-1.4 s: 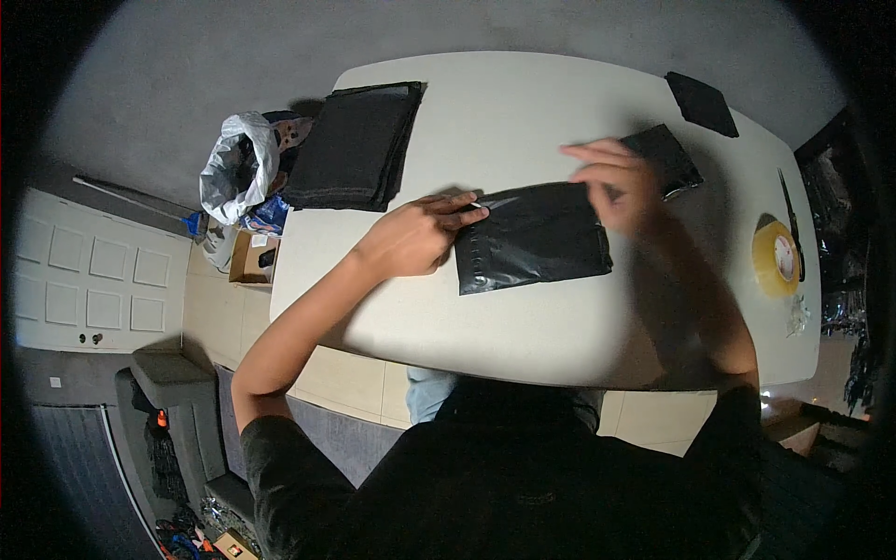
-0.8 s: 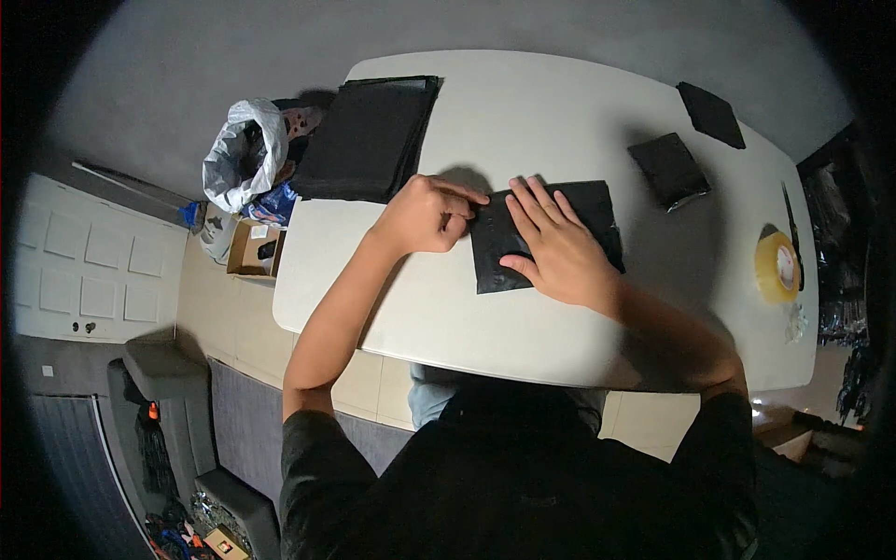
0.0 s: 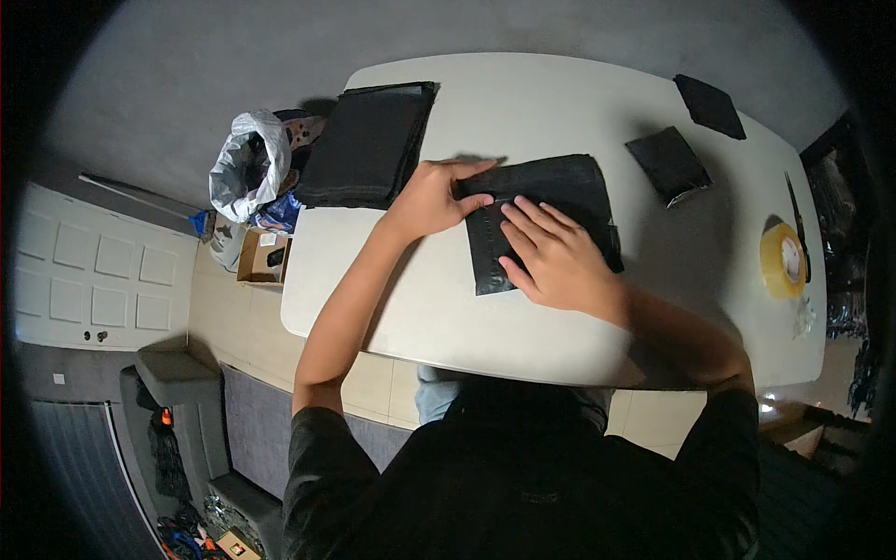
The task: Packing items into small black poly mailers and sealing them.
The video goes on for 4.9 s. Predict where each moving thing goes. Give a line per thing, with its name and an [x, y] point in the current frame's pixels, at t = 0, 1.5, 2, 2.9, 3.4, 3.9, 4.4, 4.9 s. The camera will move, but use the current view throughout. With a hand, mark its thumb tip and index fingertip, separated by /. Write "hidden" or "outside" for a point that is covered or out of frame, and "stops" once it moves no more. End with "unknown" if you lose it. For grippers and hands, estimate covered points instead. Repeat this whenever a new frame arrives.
black poly mailer: [539, 227] [543, 231] [543, 233] [545, 242] stops
left hand: [488, 198]/[492, 166] [486, 193]/[472, 179] [479, 195]/[467, 192] [471, 208]/[468, 194] [474, 207]/[468, 202] [473, 215]/[490, 198] [468, 220]/[503, 212] [470, 224]/[500, 220]
right hand: [504, 274]/[506, 221] [573, 187]/[579, 171] [581, 189]/[589, 174] [591, 190]/[595, 179] [594, 195]/[600, 186] [598, 204]/[604, 195] [617, 204]/[611, 206] [542, 239]/[532, 206]

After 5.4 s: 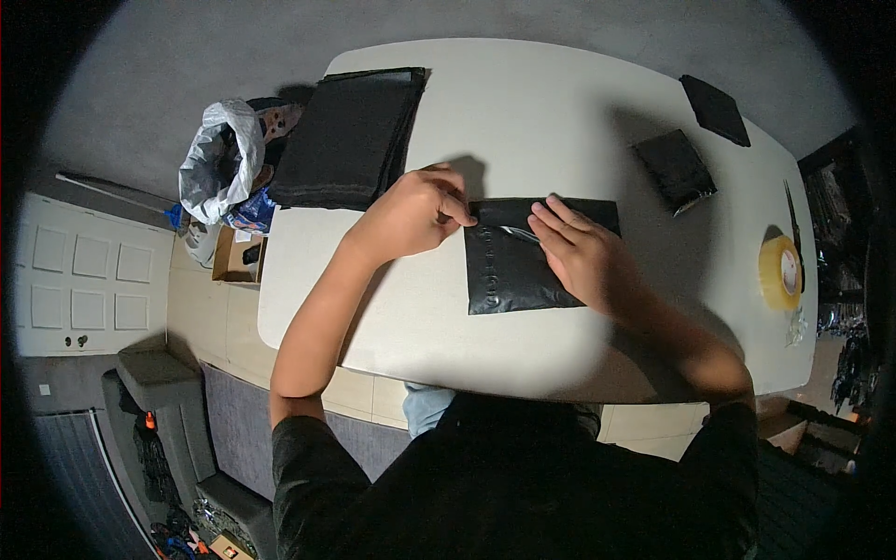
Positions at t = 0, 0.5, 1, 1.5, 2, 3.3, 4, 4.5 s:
black poly mailer: [545, 256] [542, 255] [544, 257] [546, 256] [546, 217] [550, 201] [544, 196] [545, 196]
left hand: [452, 224]/[474, 222] [510, 243]/[516, 218] [510, 257]/[513, 233] [521, 246]/[528, 209] [503, 154]/[500, 150] [492, 172]/[477, 154] [484, 153]/[468, 150] [491, 160]/[475, 151]
right hand: [546, 251]/[537, 220] [546, 248]/[538, 221] [564, 232]/[559, 214] [575, 205]/[570, 189] [578, 151]/[568, 143] [606, 160]/[629, 167] [600, 153]/[617, 161] [603, 150]/[616, 161]

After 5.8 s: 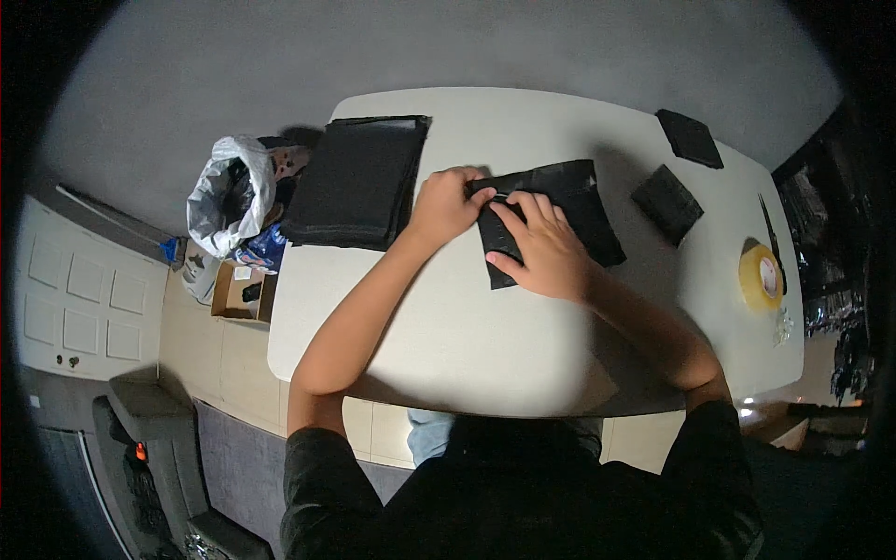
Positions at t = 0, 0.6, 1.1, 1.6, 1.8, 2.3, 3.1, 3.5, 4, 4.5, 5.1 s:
black poly mailer: [547, 224] [531, 194] [558, 124] [545, 215] [534, 233] [534, 233] [530, 236] [518, 189] [518, 167] [527, 226] [531, 225]
left hand: [492, 191]/[481, 185] [485, 154]/[479, 156] [472, 80]/[458, 97] [473, 165]/[461, 178] [473, 196]/[462, 192] [469, 198]/[454, 195] [469, 191]/[451, 196] [449, 151]/[442, 153] [416, 136]/[419, 149] [463, 191]/[450, 188] [475, 199]/[456, 179]
right hand: [493, 257]/[501, 204] [522, 168]/[540, 119] [634, 73]/[638, 44] [583, 141]/[581, 115] [561, 171]/[559, 153] [474, 253]/[487, 201] [479, 259]/[472, 214] [556, 159]/[583, 137] [567, 129]/[573, 138] [532, 196]/[544, 173] [479, 219]/[499, 183]

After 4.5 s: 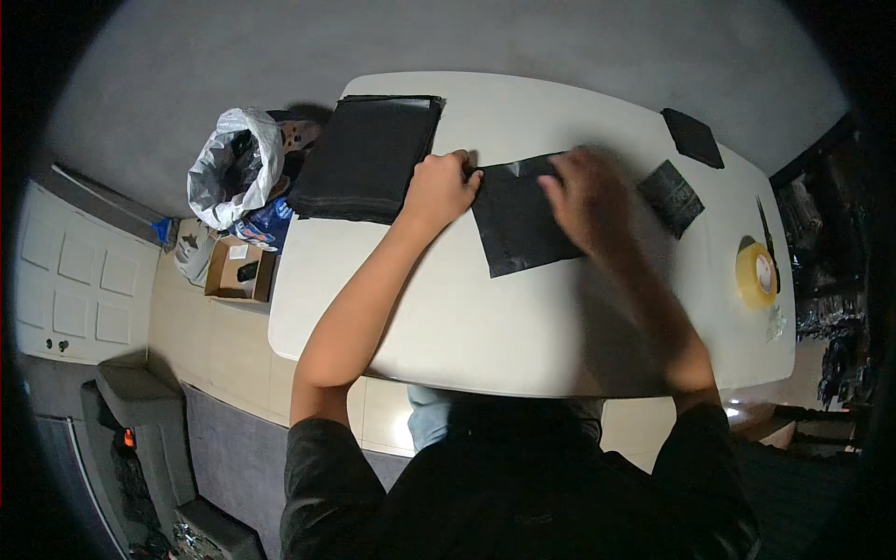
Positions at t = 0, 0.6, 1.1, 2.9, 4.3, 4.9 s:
left hand: [478, 174]/[464, 170] [491, 181]/[472, 162] [485, 186]/[477, 161] [477, 211]/[490, 199] [461, 217]/[513, 197] [460, 222]/[520, 202]
right hand: [546, 182]/[559, 161] [492, 202]/[513, 169] [505, 188]/[517, 159] [588, 181]/[580, 181] [586, 179]/[577, 185] [596, 170]/[595, 175]

